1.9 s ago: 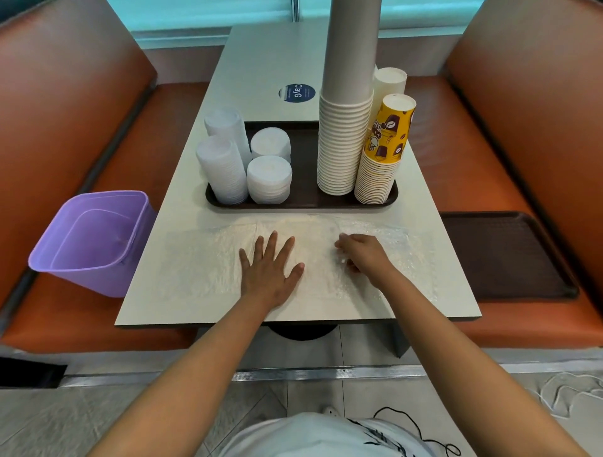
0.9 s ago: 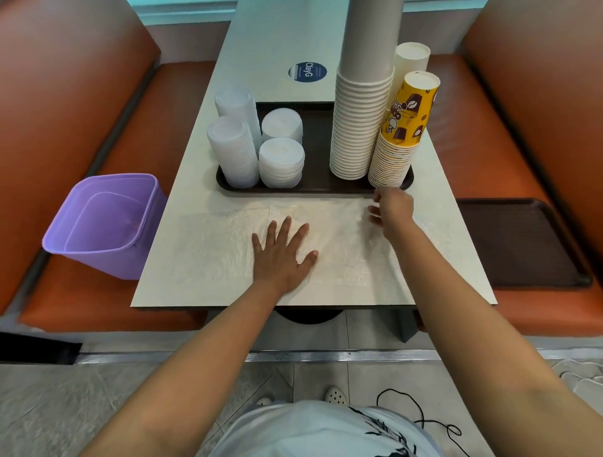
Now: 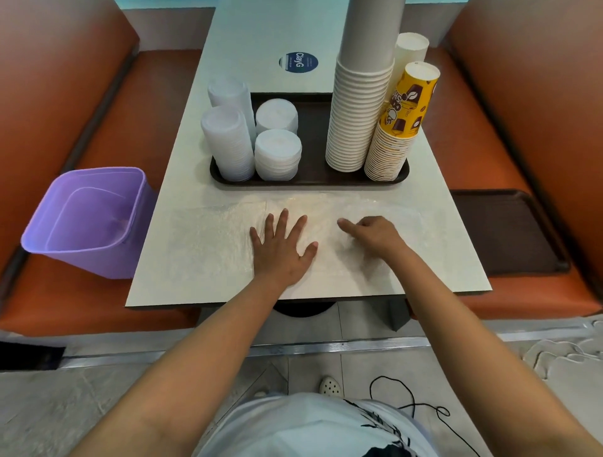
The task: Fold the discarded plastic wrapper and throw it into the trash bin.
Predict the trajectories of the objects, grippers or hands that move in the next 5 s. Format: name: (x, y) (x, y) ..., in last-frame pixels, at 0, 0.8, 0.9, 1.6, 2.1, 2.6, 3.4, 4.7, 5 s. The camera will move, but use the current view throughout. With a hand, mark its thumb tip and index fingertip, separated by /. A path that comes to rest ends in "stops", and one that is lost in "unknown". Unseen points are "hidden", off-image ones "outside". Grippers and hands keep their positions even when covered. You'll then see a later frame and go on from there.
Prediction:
clear plastic wrapper: (330, 237) (339, 244) (338, 243) (327, 239) (319, 236) (319, 220) (370, 242) (392, 236) (407, 217)
left hand: (313, 241)/(301, 213) (315, 243)/(303, 215) (316, 244)/(304, 215) (312, 245)/(304, 214) (287, 231)/(266, 201) (284, 207)/(285, 192) (350, 231)/(355, 208) (393, 226)/(391, 209) (380, 171)/(365, 143)
right hand: (341, 223)/(350, 237) (357, 263)/(355, 266) (361, 262)/(357, 266) (319, 234)/(320, 214) (343, 234)/(348, 212) (348, 208)/(350, 200) (394, 232)/(396, 222) (416, 223)/(415, 224) (411, 189)/(407, 193)

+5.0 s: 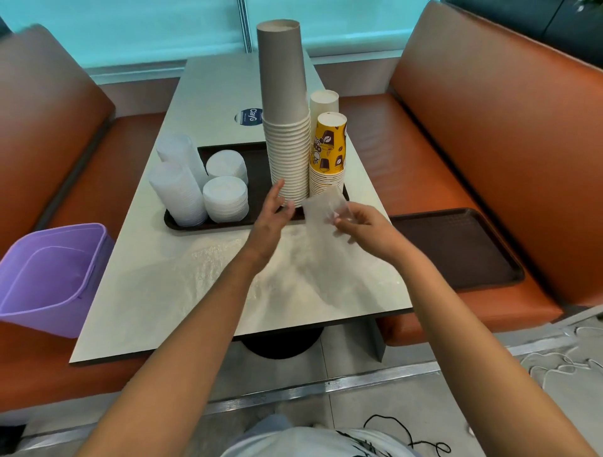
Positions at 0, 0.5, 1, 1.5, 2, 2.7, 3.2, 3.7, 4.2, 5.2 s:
clear plastic wrapper: (332, 240) (283, 202) (276, 199) (271, 251) (269, 264) (271, 265) (280, 263) (278, 266) (271, 266) (260, 244)
left hand: (301, 202)/(289, 179) (269, 153)/(300, 166) (239, 168)/(264, 156) (215, 220)/(224, 217) (291, 269)/(288, 249) (320, 236)/(321, 235) (235, 241)/(212, 229) (262, 252)/(258, 227) (255, 257)/(233, 233) (241, 250)/(254, 235)
right hand: (332, 215)/(328, 219) (283, 172)/(262, 190) (321, 185)/(310, 220) (324, 235)/(342, 221) (328, 255)/(337, 241) (340, 233)/(322, 254) (330, 261)/(336, 223) (327, 267)/(319, 245) (321, 269)/(319, 242) (277, 251)/(281, 239)

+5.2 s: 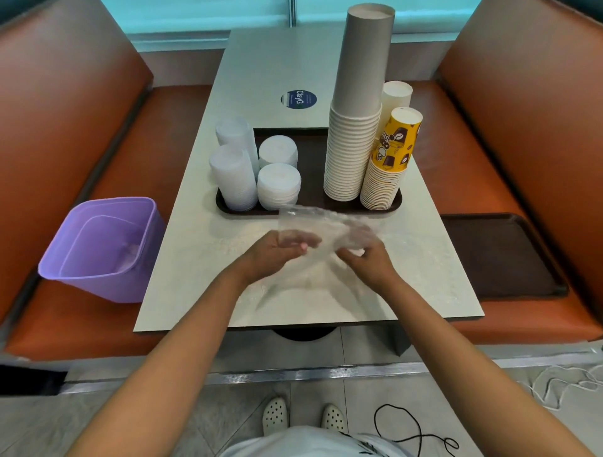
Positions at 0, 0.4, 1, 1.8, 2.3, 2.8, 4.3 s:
clear plastic wrapper: (320, 240) (313, 266) (313, 251) (319, 250) (324, 250) (326, 253) (322, 241)
left hand: (303, 245)/(318, 232) (279, 272)/(298, 268) (294, 248)/(294, 253) (304, 249)/(298, 246) (319, 263)/(319, 237) (321, 245)/(321, 233) (299, 239)/(302, 227)
right hand: (334, 248)/(338, 236) (341, 289)/(335, 281) (347, 265)/(349, 258) (332, 260)/(330, 238) (328, 262)/(331, 241) (333, 270)/(329, 267) (350, 237)/(349, 232)

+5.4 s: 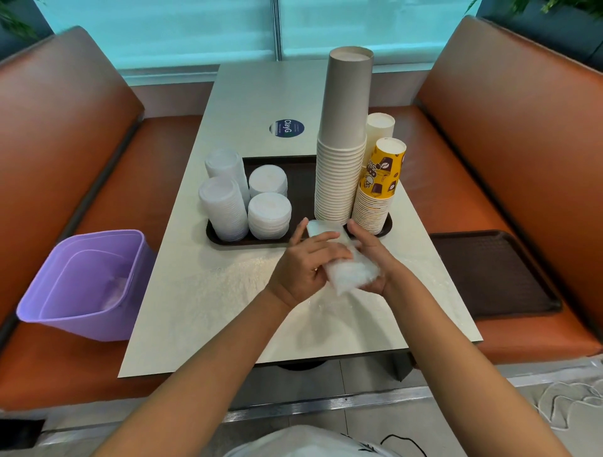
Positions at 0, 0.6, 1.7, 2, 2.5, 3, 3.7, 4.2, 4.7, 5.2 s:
clear plastic wrapper: (344, 261) (334, 242) (328, 246) (327, 246) (333, 243) (336, 241) (308, 251) (168, 269) (63, 275) (119, 274)
left hand: (341, 260)/(348, 249) (333, 238)/(328, 235) (324, 240)/(321, 244) (326, 245)/(319, 242) (325, 236)/(315, 229) (328, 243)/(340, 226) (305, 262)/(303, 233) (159, 264)/(162, 243) (65, 272)/(63, 255) (107, 279)/(117, 273)
right hand: (342, 227)/(322, 245) (325, 253)/(324, 235) (329, 227)/(336, 221) (328, 228)/(332, 222) (343, 226)/(344, 213) (343, 234)/(334, 230) (310, 262)/(309, 243) (186, 278)/(163, 259) (103, 269)/(105, 255) (131, 287)/(148, 278)

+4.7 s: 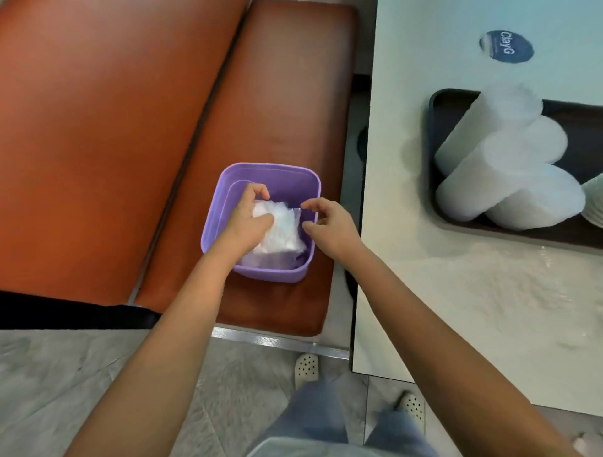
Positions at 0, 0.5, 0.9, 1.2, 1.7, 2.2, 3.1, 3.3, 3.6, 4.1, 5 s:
clear plastic wrapper: (278, 229) (278, 216) (280, 243) (274, 241) stops
clear plastic wrapper: (499, 292) (499, 292) (499, 292) (499, 292) (499, 292) (483, 306) (534, 327) (524, 327) (503, 342) (469, 319) (461, 298)
left hand: (264, 220)/(271, 201) (264, 218)/(269, 211) (272, 232)/(263, 232) (319, 187)/(314, 180) (420, 263)/(415, 244) (418, 279)/(412, 254) (470, 323)/(476, 317) (419, 331)/(438, 297) (435, 353)/(453, 307) (421, 311)/(427, 318) (417, 291)/(416, 287)
right hand: (306, 224)/(303, 205) (309, 241)/(317, 230) (304, 245)/(312, 230) (330, 208)/(341, 183) (522, 284)/(512, 267) (505, 349)/(499, 311) (484, 366)/(475, 318) (509, 345)/(474, 340) (504, 346)/(485, 361) (514, 331)/(519, 321) (487, 318)/(475, 283)

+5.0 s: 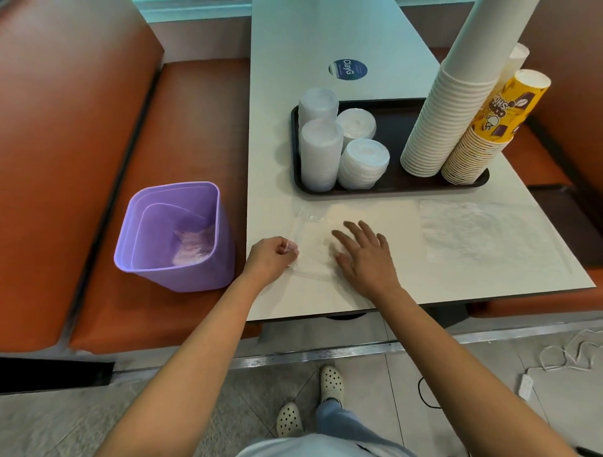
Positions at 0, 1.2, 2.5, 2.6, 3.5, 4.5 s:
clear plastic wrapper: (320, 243) (315, 246) (309, 233) (310, 233) (311, 236) (317, 221)
left hand: (295, 249)/(295, 247) (284, 247)/(288, 244) (278, 235)/(285, 228) (288, 236)/(292, 226) (299, 251)/(305, 237) (310, 228)/(308, 227)
right hand: (336, 251)/(336, 232) (333, 256)/(337, 253) (333, 224)/(337, 226) (334, 227)/(337, 229) (322, 243)/(322, 246) (317, 232)/(318, 208)

